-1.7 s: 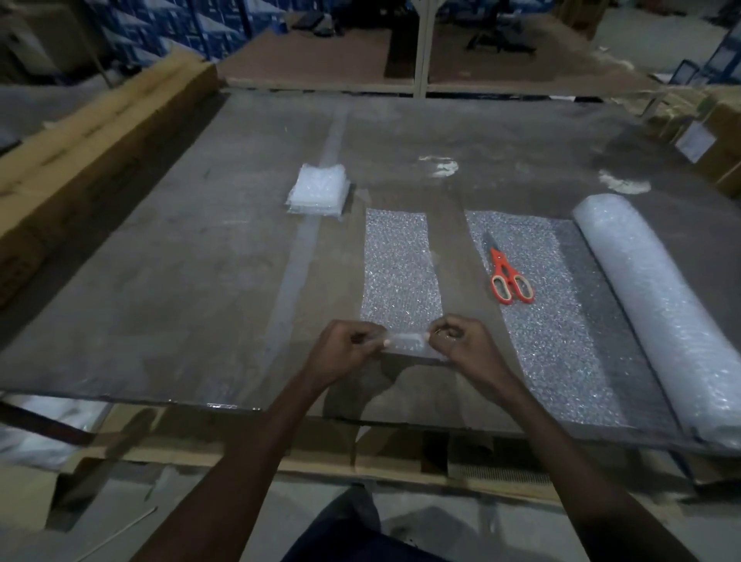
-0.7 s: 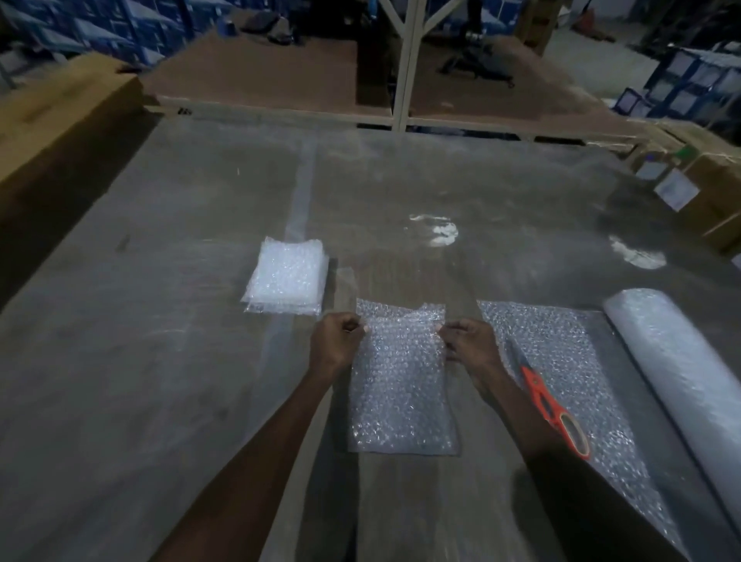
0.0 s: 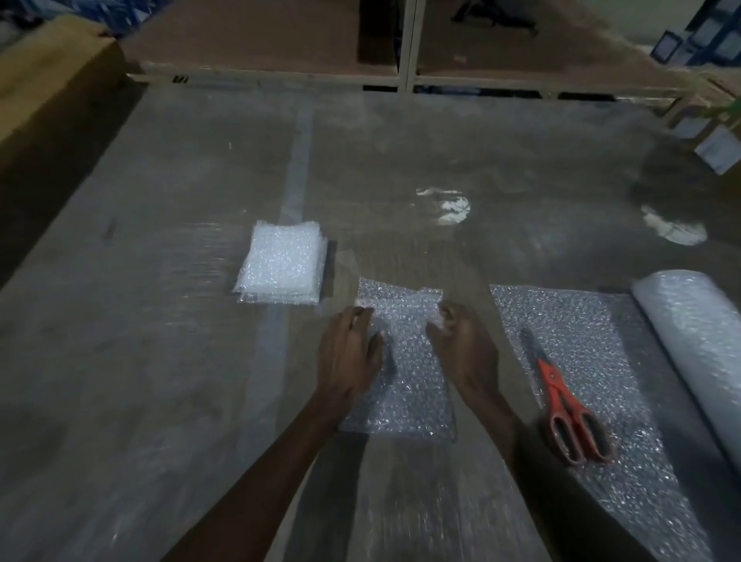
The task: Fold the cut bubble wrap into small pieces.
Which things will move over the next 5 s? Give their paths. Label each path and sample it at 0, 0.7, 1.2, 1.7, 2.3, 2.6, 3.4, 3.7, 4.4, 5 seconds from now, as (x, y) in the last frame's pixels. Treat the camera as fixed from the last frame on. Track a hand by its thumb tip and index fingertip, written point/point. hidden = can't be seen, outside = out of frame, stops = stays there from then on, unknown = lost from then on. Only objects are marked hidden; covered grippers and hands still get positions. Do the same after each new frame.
cut bubble wrap piece: (402, 359) (397, 369) (397, 379) (404, 406) (429, 458) (428, 416) (425, 382) (432, 394) (442, 404) (533, 421)
left hand: (376, 336)/(370, 313) (378, 382)/(372, 343) (365, 389)/(359, 346) (373, 419)/(369, 382) (382, 425)/(379, 424) (376, 378)/(373, 375) (388, 355)/(392, 342) (386, 379)/(377, 368) (406, 410)/(388, 418) (471, 389)/(462, 383)
right hand: (427, 326)/(439, 308) (405, 378)/(418, 341) (419, 402)/(427, 365) (439, 442)/(432, 437) (469, 438)/(467, 422) (463, 379)/(463, 372) (449, 351)/(456, 350) (476, 365)/(481, 359) (441, 379)/(444, 369) (513, 376)/(501, 352)

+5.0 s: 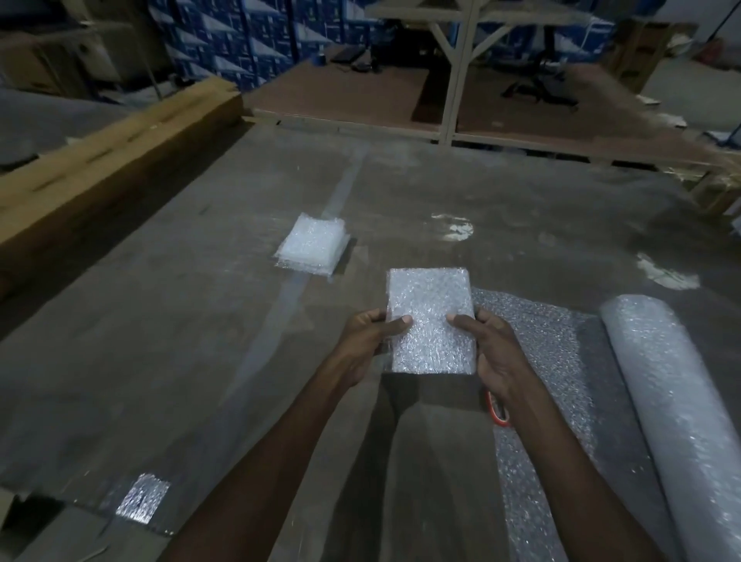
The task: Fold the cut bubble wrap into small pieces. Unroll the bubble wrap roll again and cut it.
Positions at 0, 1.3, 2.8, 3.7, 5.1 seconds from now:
cut bubble wrap piece: (431, 321) (303, 217) (307, 236) stops
bubble wrap roll: (674, 406) (674, 406) (674, 406) (674, 406) (560, 430)
left hand: (411, 322)/(409, 321) (289, 216)/(284, 218) (296, 231)/(303, 217) (434, 367)/(433, 343) (465, 417)/(459, 360)
right hand: (446, 321)/(446, 311) (323, 220)/(330, 220) (316, 235)/(335, 221) (477, 367)/(488, 350) (529, 418)/(555, 362)

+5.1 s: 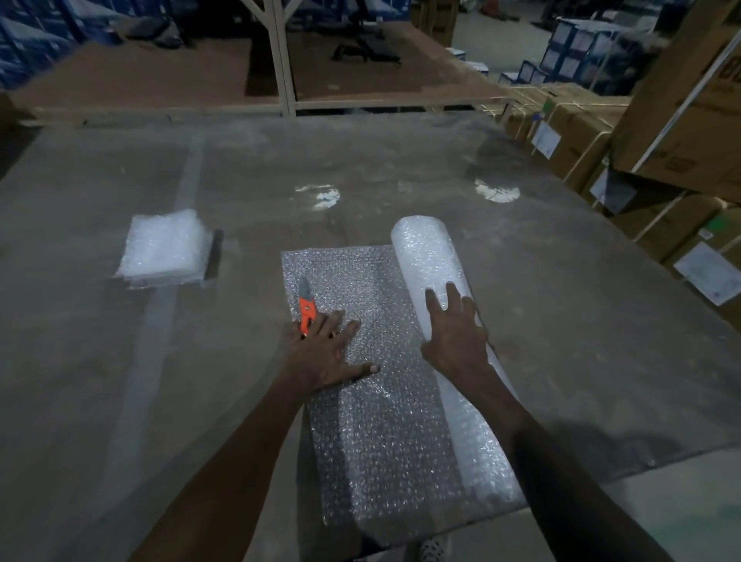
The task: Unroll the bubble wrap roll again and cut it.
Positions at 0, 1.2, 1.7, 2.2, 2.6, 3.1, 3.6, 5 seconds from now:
bubble wrap roll: (454, 342) (510, 333) (511, 336) (536, 329) stops
orange-handled scissors: (307, 312) (307, 312) (307, 312) (311, 323) (315, 321) (387, 349) (479, 490) outside
left hand: (375, 363)/(357, 316) (383, 362)/(371, 334) (366, 353)/(357, 328) (272, 369)/(267, 347) (270, 367)/(267, 343) (294, 378)/(290, 351) (379, 443)/(367, 403) (389, 447)/(367, 406)
right hand: (426, 342)/(432, 287) (487, 350)/(513, 294) (465, 328)/(493, 275) (311, 348)/(320, 348) (302, 337)/(316, 340) (360, 377)/(364, 371) (474, 521)/(475, 548) outside

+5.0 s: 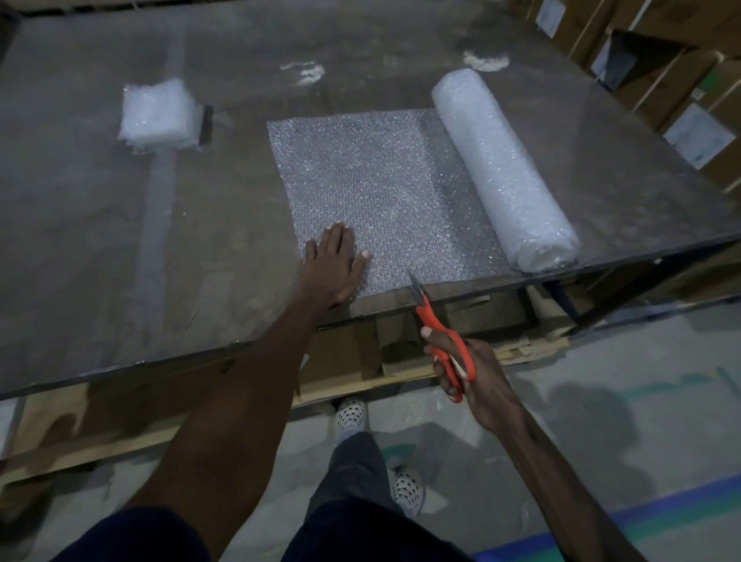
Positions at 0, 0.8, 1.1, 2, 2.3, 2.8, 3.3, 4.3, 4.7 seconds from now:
orange-handled scissors: (435, 329) (433, 334) (430, 323) (424, 312) (424, 311) (419, 301) (416, 292) (408, 278) (403, 267)
right hand: (424, 334)/(423, 353) (420, 344)/(424, 357) (416, 332)/(423, 349) (409, 316)/(418, 335) (408, 318)/(418, 331) (403, 309)/(416, 324) (399, 296)/(404, 306) (391, 279)/(401, 296) (386, 265)/(398, 288)

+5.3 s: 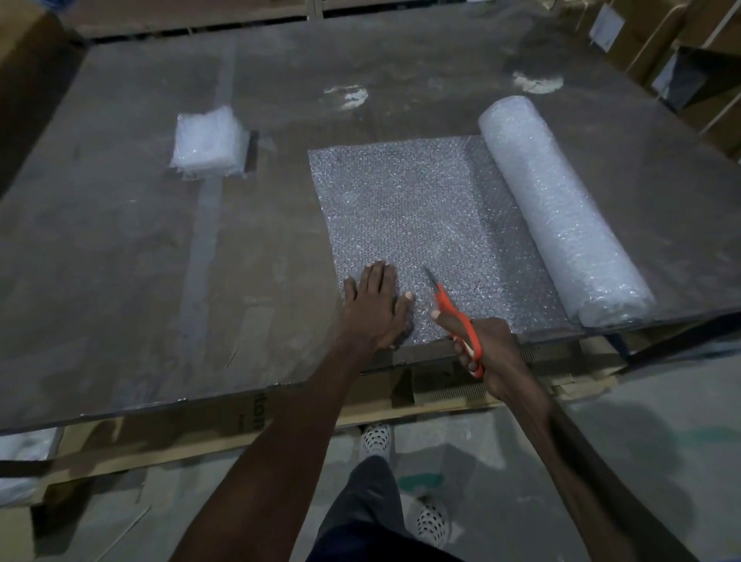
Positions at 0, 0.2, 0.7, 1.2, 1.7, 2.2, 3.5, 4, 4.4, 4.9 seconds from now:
orange-handled scissors: (449, 312) (448, 308) (447, 299) (441, 288) (436, 279) (435, 275) (430, 258) (425, 251) (423, 248) (420, 245)
left hand: (405, 291)/(389, 265) (393, 267)/(376, 243) (390, 262)/(378, 237) (390, 249)/(378, 231) (384, 235)/(371, 215) stops
right hand: (432, 313)/(445, 334) (431, 309)/(443, 333) (430, 302)/(442, 323) (424, 290)/(439, 313) (421, 284)/(436, 305) (420, 281)/(438, 302) (413, 262)/(429, 283) (409, 254)/(425, 275) (407, 250)/(423, 274) (405, 246)/(418, 271)

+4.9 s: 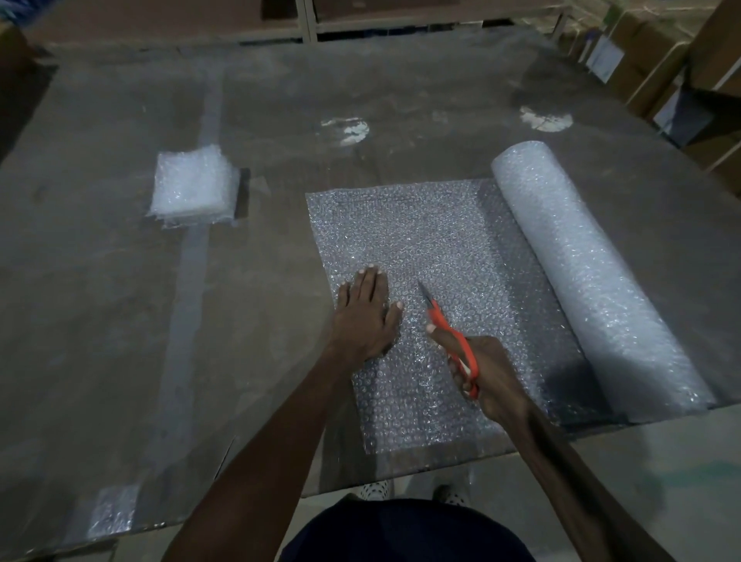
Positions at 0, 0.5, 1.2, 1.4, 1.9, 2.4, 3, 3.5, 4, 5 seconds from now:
orange-handled scissors: (445, 328) (440, 317) (432, 298) (431, 297) (430, 292) (426, 287) (422, 275) (419, 268) (418, 265) (413, 254)
left hand: (397, 302)/(380, 271) (387, 283)/(373, 262) (381, 259)/(367, 238) (380, 260)/(366, 237) (382, 260)/(366, 237) (382, 260)/(367, 237) (382, 261)/(366, 238) (382, 261)/(366, 238) (381, 260)/(367, 238) (365, 232)/(350, 212)
right hand: (427, 330)/(443, 358) (424, 320)/(437, 347) (417, 303)/(432, 328) (416, 306)/(432, 329) (415, 297)/(424, 321) (412, 291)/(425, 314) (408, 278)/(418, 303) (406, 273)/(416, 297) (403, 267)/(412, 295) (400, 258)/(409, 282)

